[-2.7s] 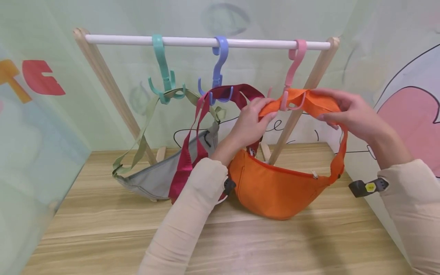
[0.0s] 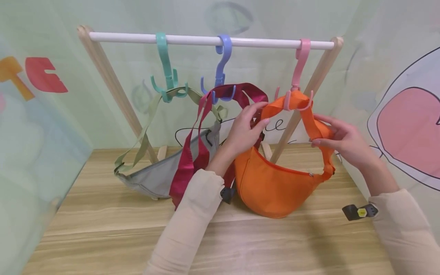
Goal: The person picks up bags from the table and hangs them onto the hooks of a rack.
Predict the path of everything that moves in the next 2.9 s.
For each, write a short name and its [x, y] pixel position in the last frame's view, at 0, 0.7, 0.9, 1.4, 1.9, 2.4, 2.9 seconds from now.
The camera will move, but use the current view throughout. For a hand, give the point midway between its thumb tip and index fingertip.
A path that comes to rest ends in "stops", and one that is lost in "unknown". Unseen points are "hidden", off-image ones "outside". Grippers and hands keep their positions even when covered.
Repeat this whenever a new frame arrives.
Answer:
left hand: [259, 113] [252, 121] [251, 122] [248, 127] [240, 144] [221, 155] [194, 162]
right hand: [304, 129] [309, 129] [310, 130] [312, 134] [301, 143] [293, 152] [292, 157]

